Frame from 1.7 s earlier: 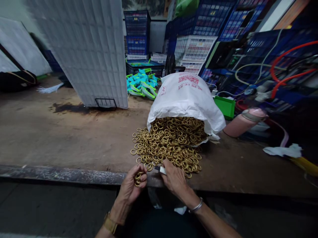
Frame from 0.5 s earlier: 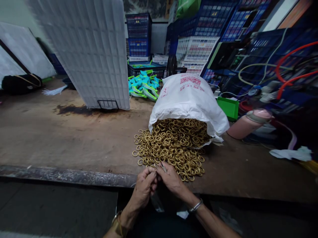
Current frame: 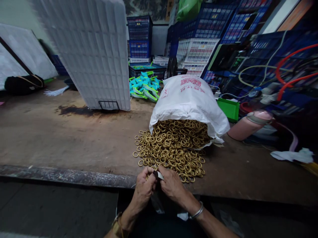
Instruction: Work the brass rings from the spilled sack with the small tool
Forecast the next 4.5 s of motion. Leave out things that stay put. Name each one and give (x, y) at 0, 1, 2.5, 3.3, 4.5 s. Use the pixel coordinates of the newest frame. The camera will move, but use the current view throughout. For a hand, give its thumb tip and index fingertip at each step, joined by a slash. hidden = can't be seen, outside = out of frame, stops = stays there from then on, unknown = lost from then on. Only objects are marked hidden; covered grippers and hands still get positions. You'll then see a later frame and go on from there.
small white-handled tool: (159, 175) (162, 159) (165, 164) (164, 164) (167, 159)
handful of brass rings: (149, 178) (148, 184) (153, 174) (153, 175) (152, 180)
left hand: (157, 171)/(156, 177) (152, 171)/(152, 173) (157, 171)/(156, 175) (156, 171)/(156, 175) (159, 178)/(158, 180)
right hand: (164, 178)/(159, 176) (167, 161)/(165, 159) (157, 163)/(158, 170) (157, 162)/(156, 169) (172, 161)/(169, 160)

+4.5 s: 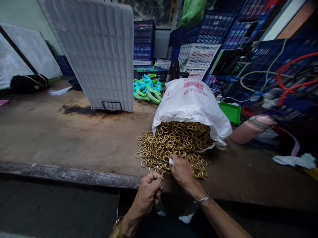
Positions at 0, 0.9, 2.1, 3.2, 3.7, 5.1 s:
small white-handled tool: (170, 161) (169, 159) (173, 164) (171, 163) (164, 171) (162, 172)
handful of brass rings: (156, 180) (150, 183) (156, 175) (160, 173) (159, 172) (156, 174)
left hand: (163, 179)/(162, 181) (152, 169)/(154, 169) (162, 172)/(165, 173) (162, 168)/(162, 174) (160, 166)/(159, 170) (159, 171)/(157, 177)
right hand: (175, 163)/(171, 162) (173, 161)/(168, 160) (165, 166)/(164, 170) (164, 163)/(164, 170) (168, 174)/(162, 172) (164, 173)/(160, 173)

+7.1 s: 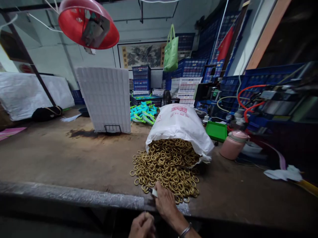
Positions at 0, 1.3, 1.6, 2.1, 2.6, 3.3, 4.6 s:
small white-handled tool: (154, 192) (168, 212) (165, 219) (163, 215) (157, 188) (169, 190) (163, 204)
handful of brass rings: hidden (155, 220) (158, 217) (157, 216) (150, 214) (156, 193) (157, 198)
left hand: (151, 212)/(152, 220) (154, 216)/(155, 225) (157, 214)/(158, 224) (160, 216)/(159, 228) (150, 206)/(153, 206) (158, 190)/(158, 191) (161, 198)/(160, 207)
right hand: (161, 199)/(155, 190) (160, 208)/(162, 219) (162, 219)/(160, 223) (169, 220)/(163, 217) (164, 191)/(161, 185) (162, 186)/(160, 191) (166, 209)/(161, 208)

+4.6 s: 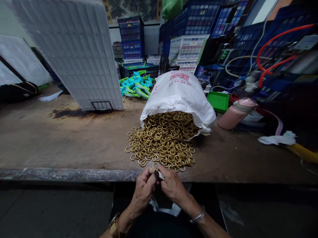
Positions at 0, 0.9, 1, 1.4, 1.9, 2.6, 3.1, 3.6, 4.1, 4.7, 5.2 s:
small white-handled tool: (160, 175) (154, 167) (155, 167) (163, 167) (161, 169) (161, 170) (162, 167) (159, 170) (162, 167) (153, 178) (184, 171)
handful of brass rings: (154, 172) (141, 193) (141, 192) (150, 174) (150, 175) (149, 174) (151, 175) (145, 177) (151, 175) (148, 178) (149, 189)
left hand: (157, 172)/(156, 179) (144, 176)/(147, 178) (144, 174)/(145, 179) (149, 171)/(149, 170) (152, 173)/(153, 174) (150, 172)/(151, 175) (151, 177)/(155, 173) (152, 174)/(154, 177) (151, 172)/(152, 180) (151, 177)/(150, 185) (155, 173)/(157, 180)
right hand: (162, 178)/(157, 178) (157, 169)/(157, 164) (158, 169)/(158, 165) (155, 168)/(157, 171) (153, 171)/(156, 173) (153, 170)/(154, 176) (153, 170)/(155, 175) (153, 168)/(156, 176) (155, 166)/(154, 176) (160, 181)/(155, 176) (186, 173)/(184, 168)

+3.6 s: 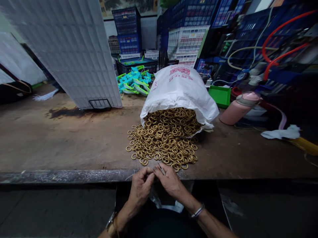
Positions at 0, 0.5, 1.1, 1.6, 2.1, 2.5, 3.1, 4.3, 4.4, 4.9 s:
small white-handled tool: (161, 169) (164, 166) (156, 177) (187, 169) (181, 162) (187, 156) (181, 158) (185, 160) (190, 162) (176, 167)
handful of brass rings: (148, 177) (154, 174) (151, 178) (152, 189) (165, 182) (173, 165) (169, 163) (168, 174) (161, 173) (155, 186)
left hand: (155, 173)/(157, 177) (154, 171)/(155, 179) (154, 177)/(153, 185) (158, 173)/(160, 180) (172, 166)/(171, 172) (175, 160)/(175, 159) (173, 159)/(173, 164) (168, 168)/(168, 176) (163, 166)/(164, 174) (158, 171)/(160, 174)
right hand: (155, 167)/(158, 175) (157, 165)/(157, 175) (163, 179)/(158, 174) (189, 171)/(187, 165) (183, 162)/(182, 159) (182, 157)/(182, 159) (171, 156)/(176, 163) (187, 163)/(181, 161) (187, 163)/(183, 162) (176, 168)/(176, 165)

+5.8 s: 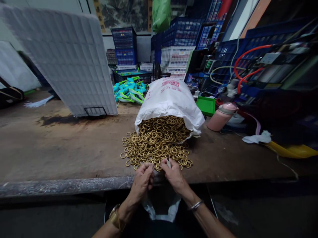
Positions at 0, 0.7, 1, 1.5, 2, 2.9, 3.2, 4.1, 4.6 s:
small white-handled tool: (168, 163) (160, 170) (158, 167) (161, 160) (161, 159) (156, 170) (152, 171) (152, 166) (152, 171)
handful of brass rings: (150, 173) (142, 171) (146, 169) (147, 167) (146, 168) (148, 171) (147, 171) (137, 181) (139, 179)
left hand: (154, 165)/(154, 169) (148, 166)/(148, 171) (151, 167)/(152, 171) (150, 165)/(151, 168) (153, 165)/(154, 169) (153, 164)/(151, 170) (150, 166)/(149, 173) (139, 166)/(142, 172) (141, 170)/(142, 173)
right hand: (161, 163)/(163, 166) (155, 168)/(155, 170) (153, 165)/(153, 169) (153, 159)/(152, 163) (153, 158)/(154, 165) (159, 172)/(154, 171) (155, 172)/(153, 170) (143, 165)/(142, 173) (144, 170)/(144, 172)

